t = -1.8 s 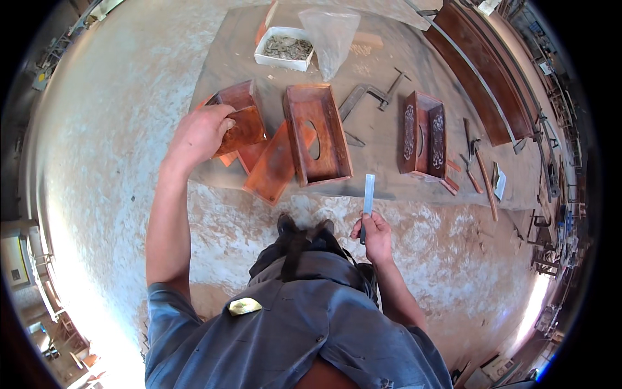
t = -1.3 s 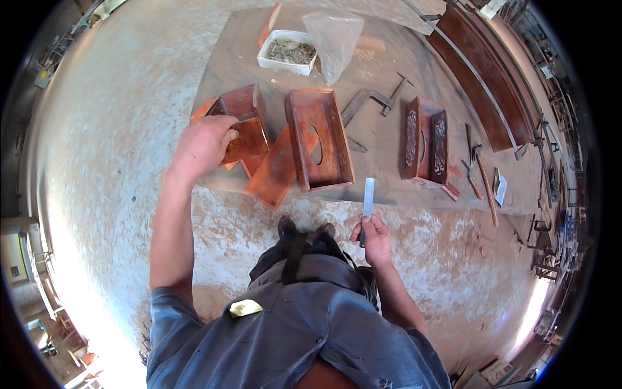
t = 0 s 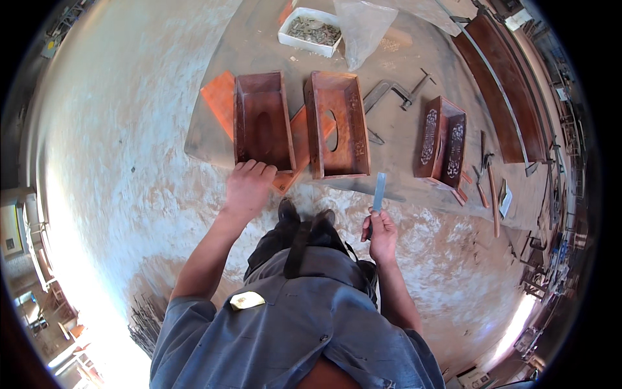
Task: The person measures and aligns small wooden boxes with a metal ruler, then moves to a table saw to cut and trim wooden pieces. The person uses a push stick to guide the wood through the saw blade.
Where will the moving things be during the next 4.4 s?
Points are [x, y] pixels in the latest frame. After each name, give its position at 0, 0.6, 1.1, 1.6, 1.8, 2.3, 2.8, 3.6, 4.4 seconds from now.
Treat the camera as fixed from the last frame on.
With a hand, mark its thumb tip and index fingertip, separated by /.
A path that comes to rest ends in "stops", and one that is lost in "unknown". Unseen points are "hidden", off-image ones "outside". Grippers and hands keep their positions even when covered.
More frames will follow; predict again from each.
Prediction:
metal ruler: [377, 202] [362, 198] [282, 164] [243, 92] [246, 84] [252, 90] stops
left hand: [267, 179]/[269, 173] [270, 184]/[273, 173] [277, 168]/[281, 173] [226, 97]/[229, 95] [230, 91]/[233, 88] [235, 88]/[239, 88] [239, 86]/[242, 85] [232, 91]/[234, 94] [233, 90]/[234, 94]
right hand: [375, 211]/[368, 212] [362, 210]/[356, 213] [287, 189]/[283, 186] [300, 177]/[300, 164] [294, 175]/[294, 160] [284, 176]/[285, 155] stops

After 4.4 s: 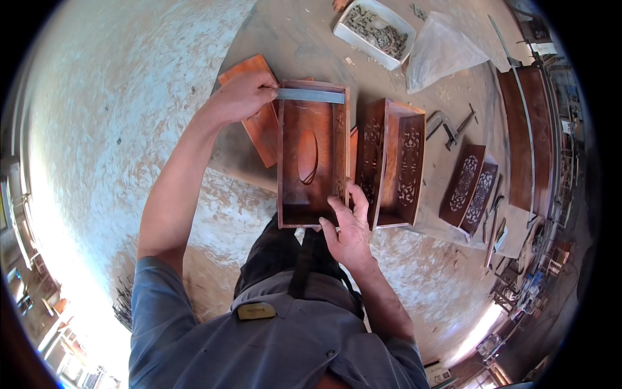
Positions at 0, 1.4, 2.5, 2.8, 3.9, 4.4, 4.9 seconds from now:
metal ruler: [303, 95] [305, 94] [370, 114] [386, 108] stops
left hand: [273, 93]/[273, 97] [276, 92]/[272, 98] [339, 107]/[336, 113] [360, 99]/[357, 104] [366, 100]/[363, 106] stops

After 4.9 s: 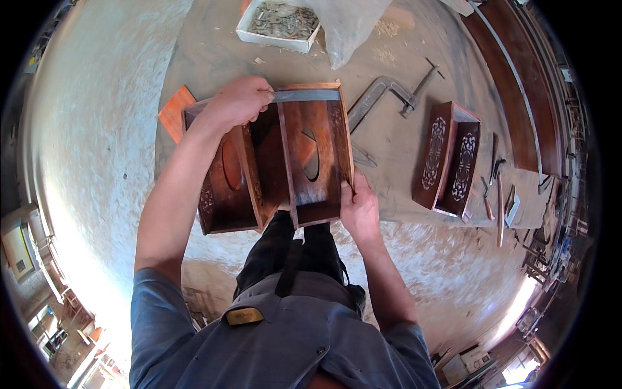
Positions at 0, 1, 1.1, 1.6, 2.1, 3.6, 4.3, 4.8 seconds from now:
metal ruler: [298, 95] [299, 95] [299, 96] [299, 95] [299, 94] [289, 198] [398, 199] [434, 132]
right hand: [347, 183]/[349, 168] [347, 183]/[350, 171] [347, 183]/[350, 171] [347, 183]/[350, 169] [346, 182]/[350, 169] [358, 200]/[372, 188] [430, 235]/[432, 228] [457, 209]/[464, 198]

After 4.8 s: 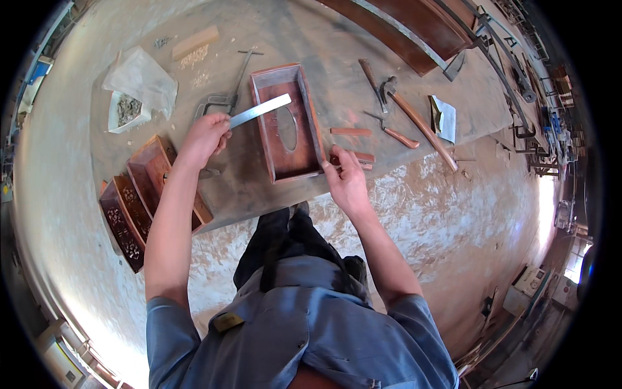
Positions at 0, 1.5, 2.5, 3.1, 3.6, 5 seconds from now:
metal ruler: [254, 113] [271, 86] stops
left hand: [228, 123]/[232, 126] [248, 89]/[249, 94] stops
right hand: [326, 165]/[334, 149] [320, 143]/[323, 128] [321, 146]/[324, 129] stops

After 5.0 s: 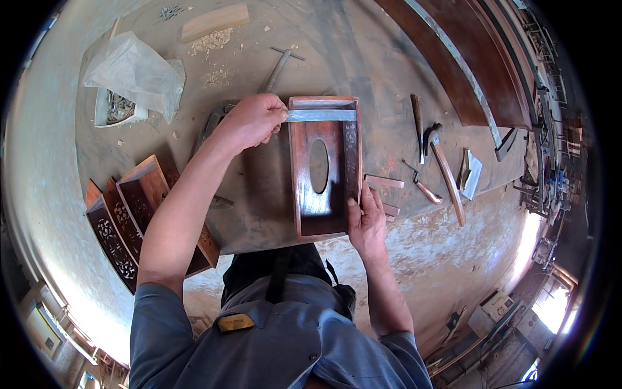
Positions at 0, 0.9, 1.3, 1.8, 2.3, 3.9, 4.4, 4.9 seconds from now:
metal ruler: [315, 115] [314, 115] [314, 115] [315, 112] [300, 210] [316, 229] stops
left hand: [285, 115]/[283, 121] [286, 115]/[283, 121] [286, 115]/[283, 122] [285, 113]/[281, 119] [271, 210]/[269, 215] [288, 234]/[284, 237] stops
right hand: [353, 201]/[363, 179] [353, 201]/[363, 179] [354, 200]/[362, 178] [356, 196]/[360, 175] [370, 205]/[366, 193] [361, 235]/[360, 224] [359, 232]/[360, 221] [359, 242]/[358, 235]

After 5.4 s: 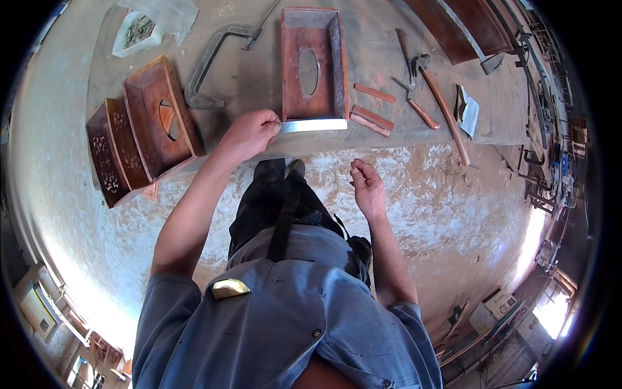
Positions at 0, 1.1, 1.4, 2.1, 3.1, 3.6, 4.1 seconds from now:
right hand: [353, 169]/[354, 163] [356, 218]/[359, 213] [341, 224]/[342, 220] [328, 240]/[330, 236] stops

